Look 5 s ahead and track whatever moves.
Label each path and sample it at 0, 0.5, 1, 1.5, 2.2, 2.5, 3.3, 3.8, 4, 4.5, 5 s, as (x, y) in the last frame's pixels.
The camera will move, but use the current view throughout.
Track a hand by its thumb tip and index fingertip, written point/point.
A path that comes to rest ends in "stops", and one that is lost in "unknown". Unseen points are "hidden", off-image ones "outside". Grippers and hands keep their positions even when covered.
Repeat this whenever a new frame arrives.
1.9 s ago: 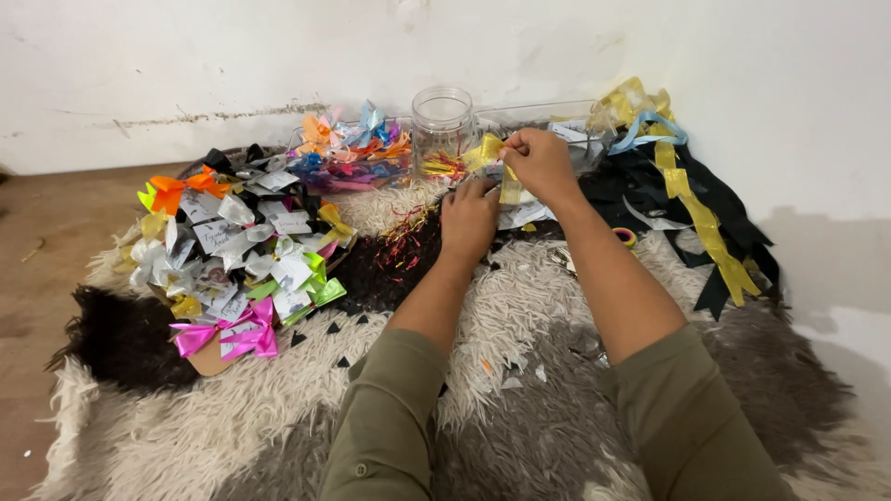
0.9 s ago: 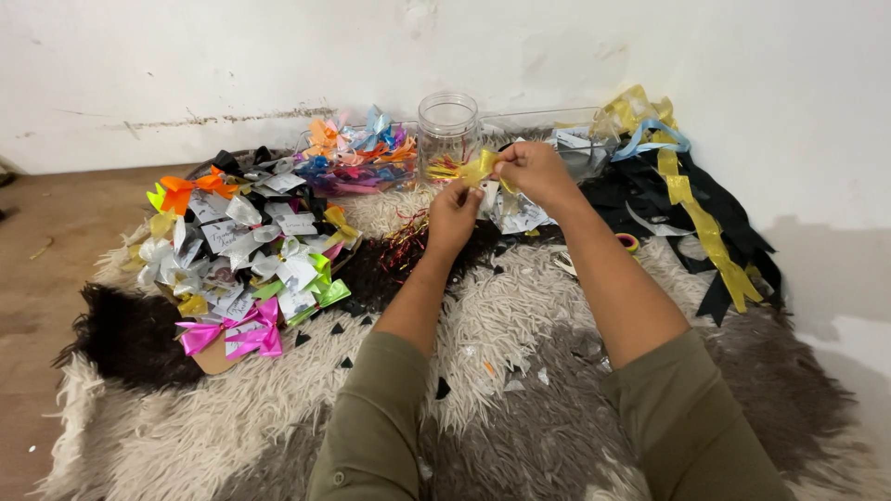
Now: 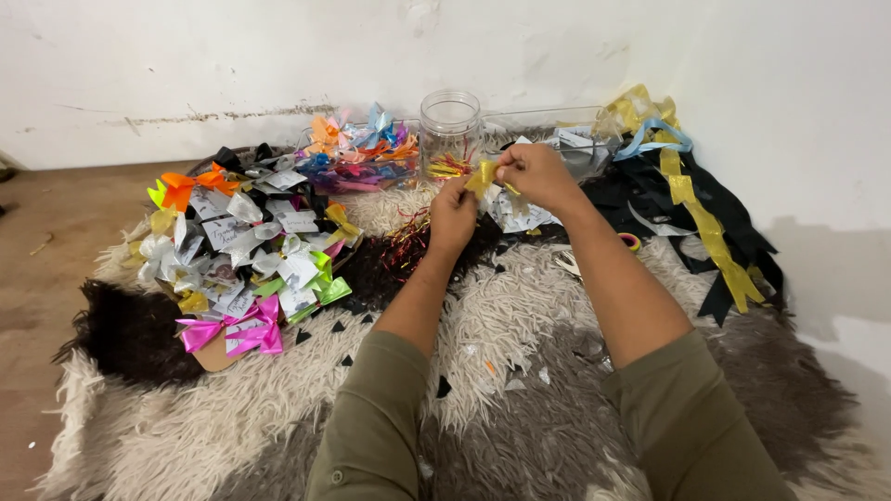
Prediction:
yellow ribbon bow with tag: (483, 177) (477, 181) (476, 187) (472, 190) (466, 183) (459, 183) (467, 188) (467, 191) (472, 183) (472, 178) (462, 179)
left hand: (473, 194)/(482, 182) (480, 189)/(477, 181) (477, 195)/(480, 188) (490, 198)/(483, 193) (483, 191)/(476, 183) (478, 190)/(471, 183) (484, 189)/(478, 181) (486, 188)/(477, 184) (493, 190)/(482, 177) (477, 196)/(478, 184) (466, 198)/(464, 186)
right hand: (500, 175)/(497, 172) (496, 181)/(492, 179) (490, 186)/(490, 183) (489, 189)/(490, 181) (489, 181)/(480, 182) (485, 184)/(474, 182) (478, 180)/(481, 172) (480, 184)/(481, 183) (487, 176)/(488, 178) (489, 179)/(487, 178) (486, 173)/(484, 159)

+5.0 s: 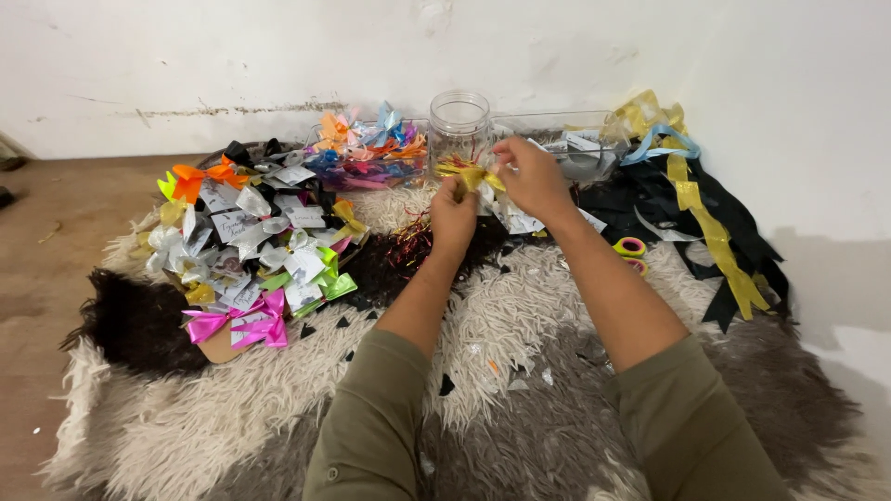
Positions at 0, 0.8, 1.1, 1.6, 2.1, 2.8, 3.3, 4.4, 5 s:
yellow ribbon bow with tag: (472, 177) (350, 115) (115, 168) (149, 225) (175, 216) (178, 224) stops
bunch of red and gold twist ties: (412, 238) (412, 238) (412, 238) (412, 238) (412, 238) (412, 238) (428, 228) (447, 227) (452, 220)
left hand: (475, 195)/(473, 184) (351, 147)/(347, 126) (147, 190)/(127, 167) (135, 240)/(143, 235) (158, 235)/(160, 235) (124, 206)/(133, 207) (452, 217)/(437, 194) (435, 248)/(430, 230) (438, 214)/(439, 195)
right hand: (496, 171)/(495, 157) (497, 229)/(500, 227) (503, 228)/(501, 226) (503, 229)/(501, 228) (497, 229)/(502, 229) (503, 230)/(502, 229) (498, 225)/(501, 226) (500, 227)/(504, 228) (487, 221)/(470, 206)

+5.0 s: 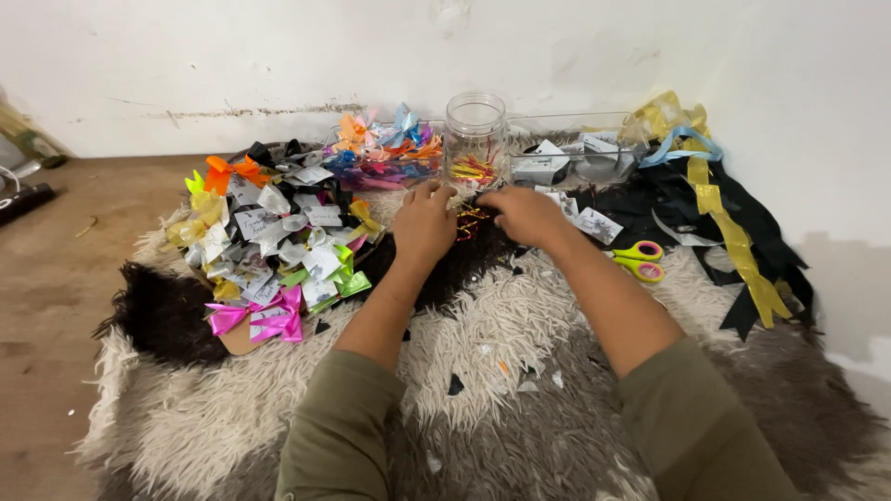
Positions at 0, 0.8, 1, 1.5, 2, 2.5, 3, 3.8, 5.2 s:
black ribbon: hidden hidden (655, 202) (578, 179) (542, 237) (547, 212) (542, 238) (534, 174) (486, 198)
loose black ribbon strips: hidden hidden hidden hidden (660, 235) (676, 183) stops
bunch of red and gold twist ties: (464, 218) (445, 227) stops
left hand: (451, 213)/(452, 195) (518, 240)/(524, 234) (561, 292)/(562, 283) (527, 238)/(520, 201) (508, 227)/(508, 218) (494, 217)/(498, 220) (495, 219)/(503, 214) (503, 224)/(514, 223) (500, 215)/(500, 227)
right hand: (499, 221)/(483, 205) (583, 173)/(578, 171) (656, 186)/(650, 180) (587, 169)/(565, 175) (523, 210)/(505, 202) (718, 160)/(708, 142) (498, 222)/(482, 199) (558, 148)/(560, 138) (488, 211)/(487, 195)

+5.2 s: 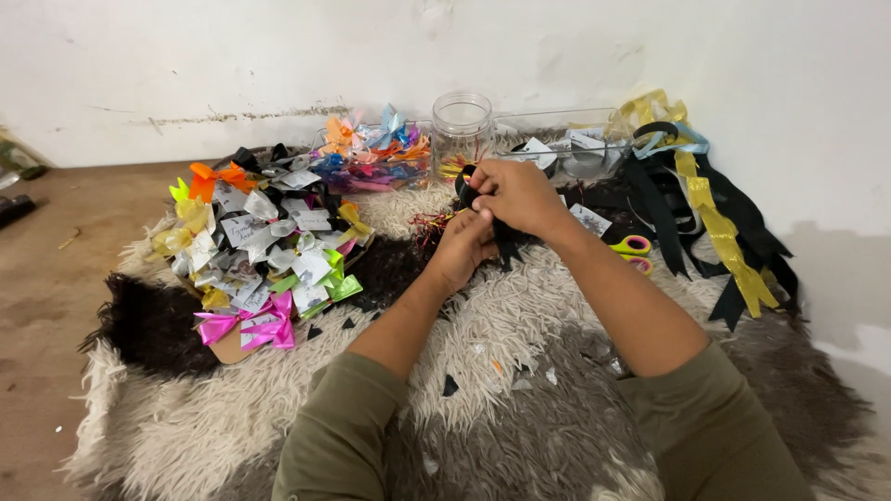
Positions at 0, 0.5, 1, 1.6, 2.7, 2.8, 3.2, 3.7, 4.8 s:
black ribbon: (473, 195) (448, 190) (465, 204) (476, 196) (468, 193) (480, 202) (470, 184) (473, 178) (472, 203)
left hand: (488, 212)/(488, 224) (464, 202)/(465, 199) (488, 217)/(476, 204) (462, 203)/(465, 205) (478, 207)/(471, 213) (474, 208)/(465, 211) (482, 209)/(474, 211) (487, 211)/(477, 208) (482, 219)/(478, 213)
right hand: (476, 208)/(474, 192) (477, 221)/(479, 201) (478, 215)/(473, 190) (490, 212)/(487, 205) (470, 203)/(478, 193) (467, 190)/(477, 185) (466, 174)/(479, 176) (476, 166)/(486, 168) (511, 223)/(506, 217)

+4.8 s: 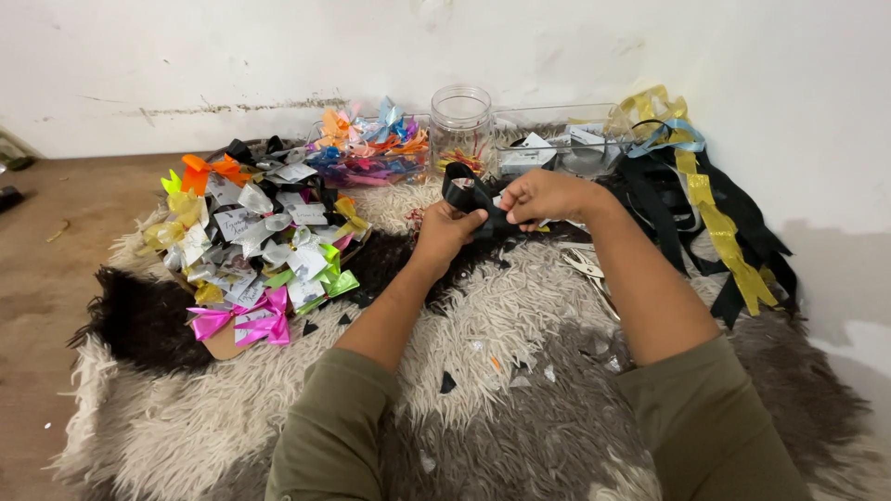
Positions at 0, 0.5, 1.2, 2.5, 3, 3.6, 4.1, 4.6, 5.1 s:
black ribbon: (472, 199) (477, 200) (473, 194) (482, 203) (474, 208) (471, 212) (476, 213) (485, 214) (496, 229)
left hand: (482, 216)/(478, 209) (492, 223)/(489, 218) (488, 218)/(483, 208) (488, 222)/(481, 212) (487, 224)/(483, 215) (489, 222)/(482, 213) (491, 223)/(483, 216) (485, 199)/(492, 196) (494, 223)/(489, 213)
right hand: (511, 220)/(507, 214) (496, 216)/(491, 209) (491, 206)/(497, 198) (496, 189)/(497, 189) (493, 199)/(494, 204) (487, 207)/(489, 207) (494, 214)/(494, 210) (498, 210)/(501, 215) (501, 212)/(503, 219)

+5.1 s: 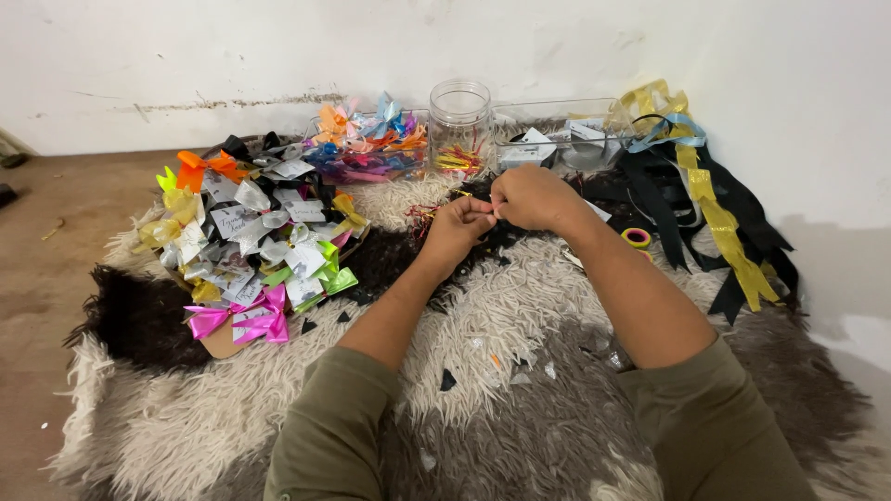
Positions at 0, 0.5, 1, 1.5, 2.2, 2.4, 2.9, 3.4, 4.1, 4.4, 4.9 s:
black ribbon: (496, 225) (479, 193) (437, 171) (436, 170) (441, 174) (442, 174) (442, 175) (429, 171) (454, 171) (469, 179) (478, 184)
bunch of red and gold twist ties: (423, 217) (423, 217) (423, 217) (447, 217) (455, 218) stops
red twist tie: hidden hidden hidden hidden hidden hidden hidden (460, 196) (472, 182) (475, 186) hidden
left hand: (494, 220)/(489, 209) (464, 201)/(460, 194) (426, 175)/(420, 171) (421, 173)/(418, 169) (426, 177)/(426, 171) (426, 178)/(426, 171) (427, 180)/(426, 173) (414, 175)/(414, 168) (438, 174)/(436, 168) (454, 178)/(454, 175) (459, 187)/(451, 172)
right hand: (501, 209)/(503, 216) (500, 166)/(502, 158) (469, 219)/(465, 220) (474, 221)/(470, 221) (486, 204)/(484, 209) (489, 210)/(486, 212) (473, 232)/(467, 230) (459, 205)/(456, 198) (478, 191)/(477, 185) stops

